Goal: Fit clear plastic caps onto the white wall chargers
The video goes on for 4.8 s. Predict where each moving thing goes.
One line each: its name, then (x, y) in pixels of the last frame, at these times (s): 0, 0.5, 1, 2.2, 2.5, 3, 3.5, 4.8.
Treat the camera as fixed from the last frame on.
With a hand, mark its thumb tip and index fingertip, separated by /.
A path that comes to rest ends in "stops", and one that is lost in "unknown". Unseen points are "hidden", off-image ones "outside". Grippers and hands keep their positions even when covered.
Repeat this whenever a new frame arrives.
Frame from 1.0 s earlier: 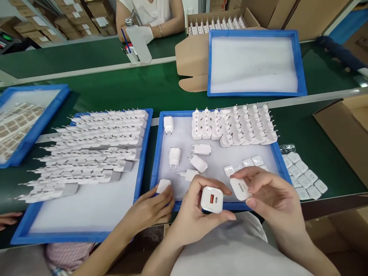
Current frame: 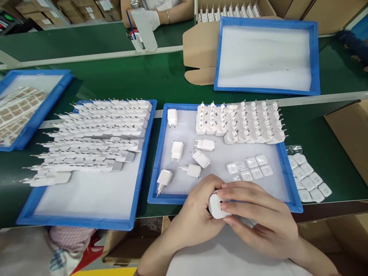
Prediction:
white wall charger: (217, 205) (219, 206) (219, 209) (233, 204) (234, 206) (223, 139) stops
white wall charger: (193, 171) (193, 171) (193, 171) (193, 171) (193, 171) (193, 171) (218, 191) (236, 190)
small square charger cap: (219, 206) (220, 207) (220, 210) (232, 204) (233, 207) hidden hidden hidden
left hand: (231, 208)/(226, 200) (229, 212)/(228, 201) (210, 193)/(232, 201) (238, 212)/(242, 194) (235, 226)/(231, 167) (190, 179)/(199, 165) (216, 197)/(222, 184) (236, 199)/(240, 187)
right hand: (232, 211)/(221, 211) (237, 212)/(222, 211) (232, 216)/(225, 203) (231, 214)/(232, 185) (230, 219)/(231, 193) (229, 141)/(218, 143) (232, 172)/(228, 166) (230, 165)/(229, 168)

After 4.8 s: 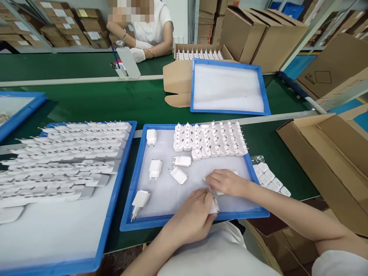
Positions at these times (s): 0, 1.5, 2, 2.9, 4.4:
white wall charger: (213, 205) (190, 205) (194, 214) (194, 216) (191, 223)
small square charger cap: (208, 180) (216, 200) (207, 212) (196, 217) (193, 225)
left hand: (213, 214)/(216, 201) (204, 222)/(193, 196) (211, 216)/(206, 207) (208, 215)/(204, 214) (192, 212)/(203, 222)
right hand: (207, 180)/(207, 183) (219, 210)/(218, 204) (217, 220)/(206, 216) (211, 221)/(196, 224) (206, 228)/(196, 225)

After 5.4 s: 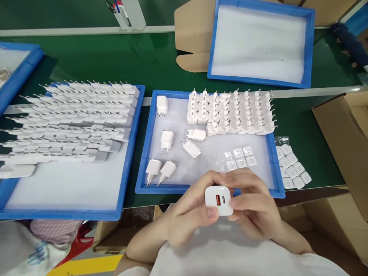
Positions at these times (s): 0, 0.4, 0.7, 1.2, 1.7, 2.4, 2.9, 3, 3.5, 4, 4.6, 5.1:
white wall charger: (219, 200) (220, 197) (213, 191) (206, 184) (268, 145) (266, 137) stops
white wall charger: (192, 149) (192, 149) (192, 149) (192, 149) (192, 149) (192, 149) (192, 149) (192, 149) (192, 149) (192, 149) (192, 149) (203, 163)
small square charger cap: (219, 200) (220, 192) (214, 189) (207, 183) hidden hidden hidden hidden hidden hidden hidden hidden
small square charger cap: hidden hidden hidden hidden hidden hidden hidden (248, 147) (241, 162) (247, 172) (254, 188) (250, 169)
clear plastic sheet of caps: (236, 159) (236, 159) (236, 159) (236, 159) (236, 159) (231, 158) (234, 159) (236, 159) (212, 144) (201, 153) (251, 164) (251, 164)
left hand: (220, 210)/(231, 195) (214, 181)/(229, 190) (228, 192)/(224, 193) (204, 169)/(214, 182) (192, 154)/(198, 143) (228, 175)/(233, 166) (225, 177)/(233, 166) (227, 177)/(233, 166) (195, 161)/(212, 152) (178, 152)/(188, 139) (217, 172)/(225, 159) (207, 168)/(208, 156)
right hand: (235, 207)/(230, 204) (232, 204)/(230, 188) (225, 204)/(216, 182) (210, 202)/(209, 168) (261, 150)/(263, 139) (234, 155)/(232, 151) (239, 150)/(238, 155) (246, 143)/(244, 150) (246, 156)/(238, 162) (218, 167)/(217, 172) (258, 181)/(255, 186) (253, 163)/(249, 165)

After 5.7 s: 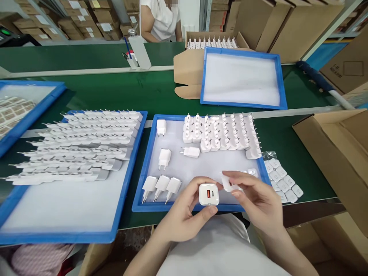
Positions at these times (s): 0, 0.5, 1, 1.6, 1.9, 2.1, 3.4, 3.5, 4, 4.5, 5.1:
white wall charger: (208, 194) (208, 203) (208, 207) (208, 206) (208, 206) (208, 206) (211, 202) (210, 201) (211, 200) (208, 200) (205, 195)
small square charger cap: (230, 182) (227, 198) (212, 207) (211, 206) (211, 206) (211, 207) (212, 203) (211, 202) (212, 200) (208, 200) (205, 195)
left hand: (216, 207)/(217, 186) (215, 226)/(220, 199) (215, 224)/(218, 201) (216, 224)/(221, 199) (218, 223)/(222, 200) (219, 223)/(222, 200) (215, 215)/(222, 199) (212, 209)/(220, 197) (216, 210)/(221, 198) (201, 186)/(210, 200) (216, 193)/(209, 183)
right hand: (232, 192)/(230, 183) (230, 210)/(228, 199) (218, 218)/(213, 213) (217, 216)/(210, 210) (217, 217)/(210, 211) (218, 217)/(211, 212) (222, 223)/(225, 190) (216, 217)/(222, 191) (217, 213)/(214, 191) (213, 210)/(212, 203) (211, 200)/(211, 182)

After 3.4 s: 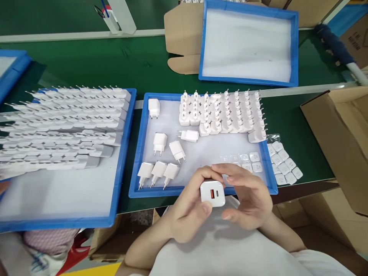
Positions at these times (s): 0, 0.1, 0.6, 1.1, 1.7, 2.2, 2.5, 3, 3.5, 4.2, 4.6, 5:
white wall charger: (212, 194) (212, 192) (213, 191) (208, 189) (204, 183) (247, 153) (248, 139) (246, 135) stops
white wall charger: (177, 150) (177, 150) (177, 150) (177, 150) (177, 150) (179, 152) (179, 153) (201, 154) (223, 162) (224, 161) (218, 161) (214, 161)
small square charger cap: (213, 194) (212, 192) (213, 191) (208, 189) (205, 183) (251, 154) hidden hidden hidden hidden hidden hidden
small square charger cap: hidden hidden hidden hidden (235, 168) (235, 168) (235, 168) (235, 168) (237, 168) (236, 168) (263, 167) (249, 168)
left hand: (218, 208)/(225, 188) (213, 202)/(222, 186) (218, 202)/(223, 188) (200, 174)/(210, 189) (217, 182)/(208, 170) (179, 157)/(188, 143) (162, 157)/(183, 146) (203, 157)/(202, 149) (224, 157)/(223, 160) (225, 156)/(224, 159) unknown
right hand: (224, 214)/(230, 181) (217, 207)/(226, 182) (219, 203)/(216, 182) (213, 198)/(214, 195) (211, 188)/(211, 170) (244, 159)/(247, 148) (252, 143)/(240, 138) (236, 172)/(229, 164) (235, 171)/(230, 167) (238, 170)/(232, 170) (259, 168)/(260, 170) (248, 165)/(246, 160)

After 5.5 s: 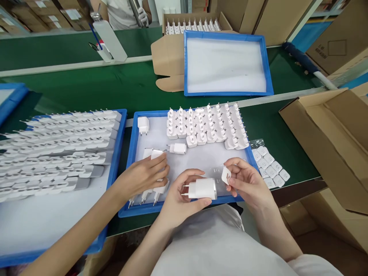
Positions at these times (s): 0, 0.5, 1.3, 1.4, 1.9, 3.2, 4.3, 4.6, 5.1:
white wall charger: (202, 189) (196, 190) (193, 207) (193, 208) (193, 210) (189, 211) (186, 205) (192, 201) (225, 154)
small square charger cap: (227, 175) (218, 181) (198, 208) (198, 209) (197, 211) (191, 211) (188, 206) (193, 201) hidden
left hand: (210, 198)/(202, 179) (204, 200)/(191, 186) (200, 216)/(201, 195) (200, 217)/(200, 195) (200, 218)/(202, 197) (188, 232)/(198, 199) (183, 209)/(191, 198) (186, 193)/(192, 181) (156, 192)/(138, 182)
right hand: (226, 181)/(224, 167) (222, 184)/(219, 176) (209, 217)/(195, 210) (209, 217)/(194, 210) (209, 220)/(194, 211) (203, 216)/(200, 208) (199, 206)/(192, 195) (191, 205)/(191, 188) (227, 158)/(222, 150)

